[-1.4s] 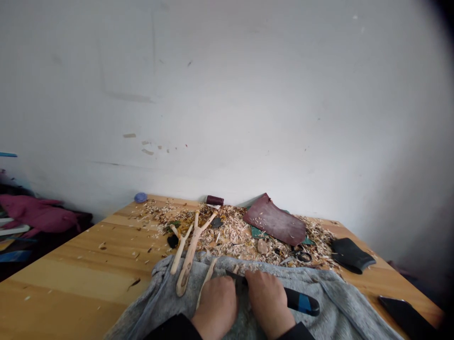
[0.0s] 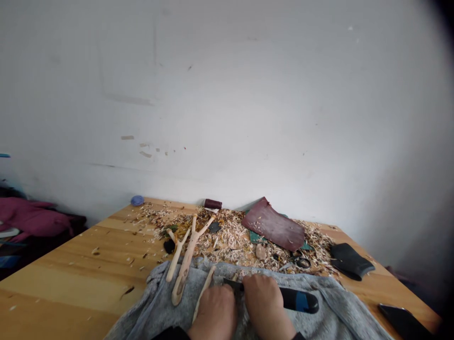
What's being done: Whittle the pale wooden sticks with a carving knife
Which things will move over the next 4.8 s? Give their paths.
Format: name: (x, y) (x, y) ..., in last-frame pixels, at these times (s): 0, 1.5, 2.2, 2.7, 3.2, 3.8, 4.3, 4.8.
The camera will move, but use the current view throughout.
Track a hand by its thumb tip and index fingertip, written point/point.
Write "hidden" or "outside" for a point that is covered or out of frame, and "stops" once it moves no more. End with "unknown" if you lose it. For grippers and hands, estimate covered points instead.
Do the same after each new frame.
black and blue carving knife: (275, 296) (263, 278) (274, 296) (271, 296) (271, 295) (267, 286) (264, 289) (266, 291)
pale forked wooden stick: (210, 304) (209, 310) (221, 311) (224, 306) (223, 306) (225, 303) (221, 304) (220, 305)
left hand: (224, 298)/(229, 301) (229, 298)/(233, 303) (233, 297)/(234, 300) (245, 290)/(246, 290) (244, 282)/(243, 296) (249, 280)/(238, 285) (249, 271)/(239, 284) unknown
right hand: (255, 283)/(247, 287) (245, 275)/(242, 275) (257, 282)/(247, 281) (254, 283)/(244, 280) (256, 280)/(245, 276) (250, 278)/(242, 277) (250, 277)/(240, 275) (253, 276)/(243, 271)

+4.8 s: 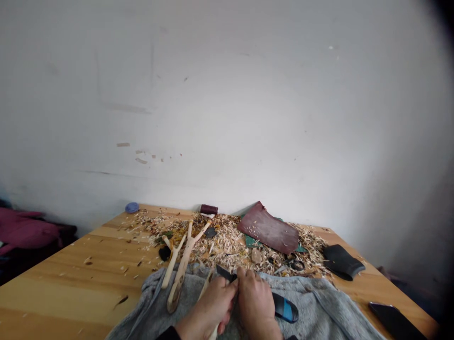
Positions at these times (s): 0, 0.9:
right hand: (249, 280)/(239, 276) (245, 287)/(235, 286)

